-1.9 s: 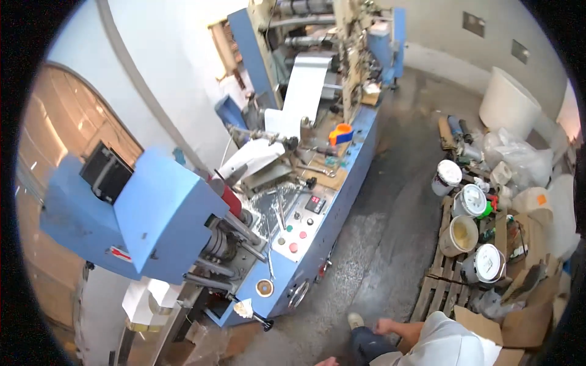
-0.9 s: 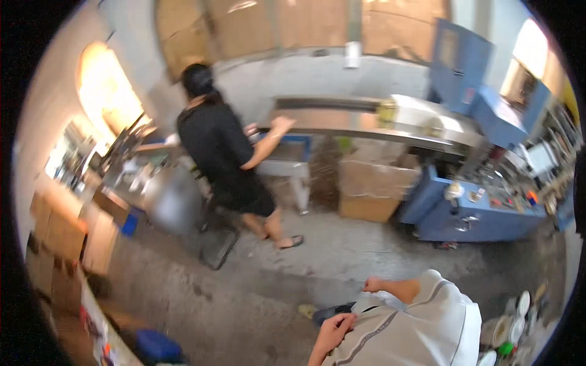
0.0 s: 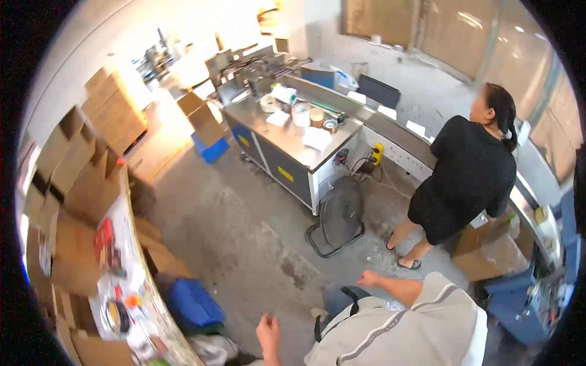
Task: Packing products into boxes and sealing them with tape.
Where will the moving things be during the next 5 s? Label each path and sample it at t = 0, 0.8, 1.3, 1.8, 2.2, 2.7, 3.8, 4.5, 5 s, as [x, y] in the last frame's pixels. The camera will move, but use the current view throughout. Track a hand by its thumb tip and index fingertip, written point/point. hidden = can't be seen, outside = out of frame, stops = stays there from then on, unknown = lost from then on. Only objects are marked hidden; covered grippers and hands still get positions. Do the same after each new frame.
left hand: [279, 320]/[272, 315] [209, 256]/[206, 262] [171, 161]/[172, 166] [162, 118]/[163, 121] [153, 108]/[154, 109] [159, 94]/[160, 94] [212, 72]/[213, 74] [229, 68]/[230, 69] [236, 77]/[242, 76]
right hand: [359, 286]/[364, 285] [245, 175]/[246, 175] [227, 156]/[228, 157] [181, 120]/[183, 121] [173, 110]/[174, 111] [194, 91]/[199, 90] [199, 93]/[198, 96] [207, 112]/[208, 115] [208, 99]/[208, 101]

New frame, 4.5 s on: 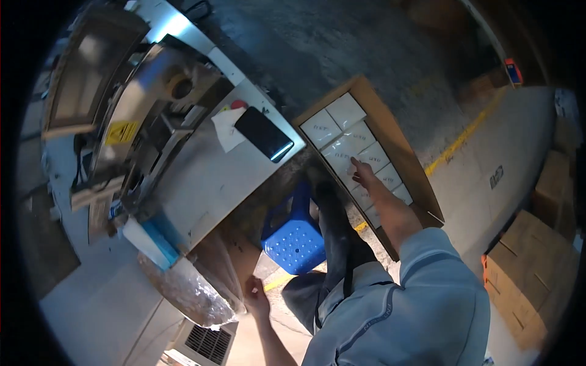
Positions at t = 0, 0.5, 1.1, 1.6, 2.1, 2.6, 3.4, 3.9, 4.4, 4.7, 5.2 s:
clear plastic bag: hidden hidden hidden [146, 232] [150, 253] [220, 264] [193, 219] [171, 171] [174, 169] [173, 167] [170, 168]
left hand: [260, 281]/[258, 278] [220, 211]/[197, 201] [185, 235]/[182, 226] [140, 236]/[139, 239] [152, 258]/[149, 254] [210, 250]/[216, 255] [174, 213]/[174, 208] [149, 164]/[147, 158] [205, 200]/[186, 195] stops
right hand: [354, 158]/[355, 163] [340, 173]/[342, 174] [336, 181]/[339, 172] [311, 187]/[312, 181] [194, 227]/[176, 218] [208, 237]/[206, 235] [192, 200]/[195, 194] [163, 141]/[165, 137] [166, 159]/[157, 147] [164, 158]/[156, 147] [156, 155]/[150, 145]

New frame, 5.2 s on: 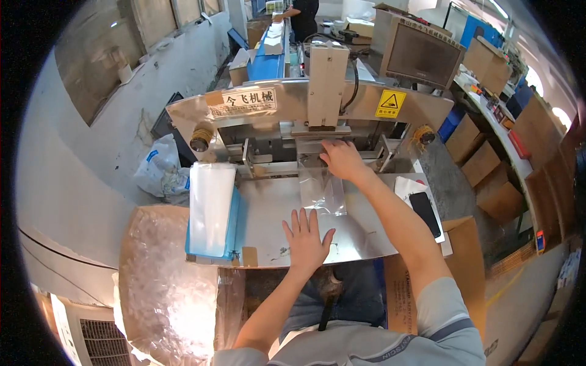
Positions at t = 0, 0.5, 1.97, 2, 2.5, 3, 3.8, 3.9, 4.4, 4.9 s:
white napkin pack: hidden [322, 184] [352, 219] [354, 221] [371, 234] [364, 234] [408, 289] [414, 299] [442, 291] [465, 277]
left hand: [334, 232]/[315, 213] [325, 226]/[295, 207] [313, 205]/[307, 197] [307, 202]/[304, 196] [342, 173]/[330, 176] [265, 222]/[261, 204] [400, 301]/[401, 269] [405, 312]/[415, 279] [436, 297]/[437, 272] [404, 291]/[405, 274]
right hand: [327, 157]/[328, 145] [326, 150]/[327, 140] [359, 223]/[374, 194] [363, 226]/[377, 199] [377, 256]/[391, 221] [369, 253]/[385, 218] [408, 305]/[431, 267] [408, 319]/[421, 283] [443, 306]/[456, 283] [464, 281]/[456, 284]

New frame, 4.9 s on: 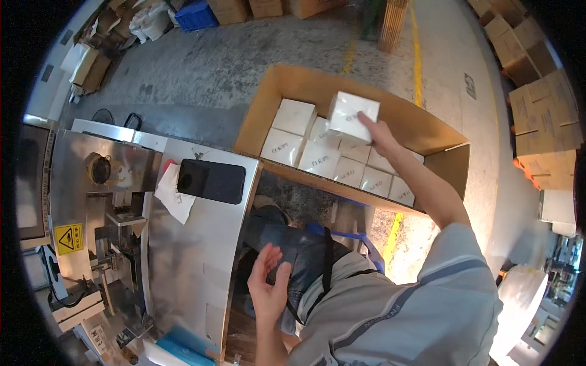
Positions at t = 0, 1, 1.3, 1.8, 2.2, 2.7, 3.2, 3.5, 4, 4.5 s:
white napkin pack: [353, 117] [324, 129] stops
clear plastic bag: hidden [173, 362] [177, 356] [185, 365] [230, 327] [224, 312] [191, 285] [159, 267] [161, 269] [159, 272]
left hand: [290, 265]/[272, 245] outside [169, 359]/[170, 361] [188, 360]/[179, 355] [226, 338]/[231, 339] [222, 331]/[217, 325] [160, 294]/[163, 289] [134, 272]/[136, 270] [207, 290]/[186, 292] [205, 291]/[187, 294]
right hand: [361, 115]/[358, 122] [336, 145]/[343, 150] [325, 154]/[324, 146] [198, 303]/[157, 282] [207, 332]/[204, 330] [228, 312]/[224, 310] [165, 262]/[168, 256] [129, 239]/[131, 235] [147, 270]/[130, 255] [137, 275]/[123, 252]

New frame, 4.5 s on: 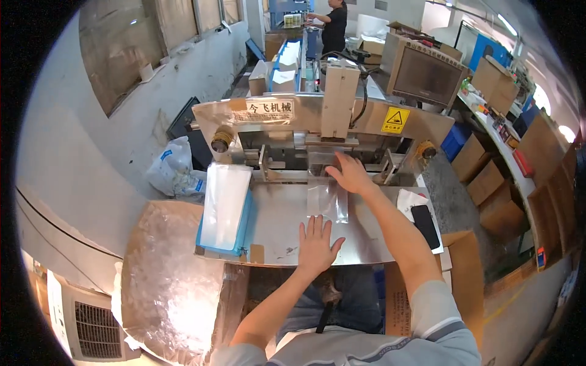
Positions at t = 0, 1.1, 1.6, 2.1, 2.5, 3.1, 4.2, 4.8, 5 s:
white napkin pack: hidden [328, 191] [327, 191] [350, 214] [362, 233] [474, 290] hidden hidden hidden
clear plastic bag: hidden hidden hidden hidden hidden hidden [220, 201] [224, 200] [272, 236]
left hand: [344, 240]/[331, 222] [329, 234]/[305, 216] [310, 190]/[296, 185] [350, 244]/[353, 222] [332, 203]/[326, 194] [316, 190]/[310, 186] [177, 208]/[176, 202] [209, 183]/[209, 182] [303, 237]/[306, 228]
right hand: [331, 169]/[341, 152] [357, 205]/[362, 192] [350, 195]/[355, 188] [374, 208]/[363, 207] [379, 228]/[374, 218] [481, 297]/[484, 295] [445, 274]/[444, 270] [443, 255]/[443, 248] [379, 248]/[392, 224]

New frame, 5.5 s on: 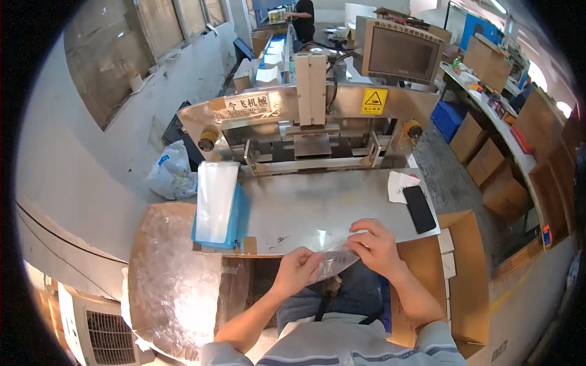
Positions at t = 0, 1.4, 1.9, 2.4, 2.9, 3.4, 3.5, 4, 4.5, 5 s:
clear plastic bag: [333, 261] [317, 183] [316, 184] [318, 179] [317, 177] hidden hidden hidden hidden hidden
white napkin pack: hidden hidden hidden hidden hidden [318, 178] [318, 178] [318, 178] [324, 201] [358, 252]
left hand: [322, 260]/[321, 260] [310, 152]/[307, 153] [332, 221]/[320, 202] [335, 224]/[320, 207] [329, 220]/[307, 200] [324, 216]/[296, 199] [323, 218]/[296, 201] [321, 205]/[295, 189] [317, 200]/[304, 193] [359, 219]/[355, 206]
right hand: [351, 245]/[356, 240] [338, 151]/[337, 154] [323, 167]/[324, 152] [321, 162]/[323, 148] [319, 152]/[324, 141] [335, 153]/[341, 139] [343, 167]/[347, 154] [350, 192]/[355, 179] [347, 210]/[350, 191] [367, 261]/[367, 226]

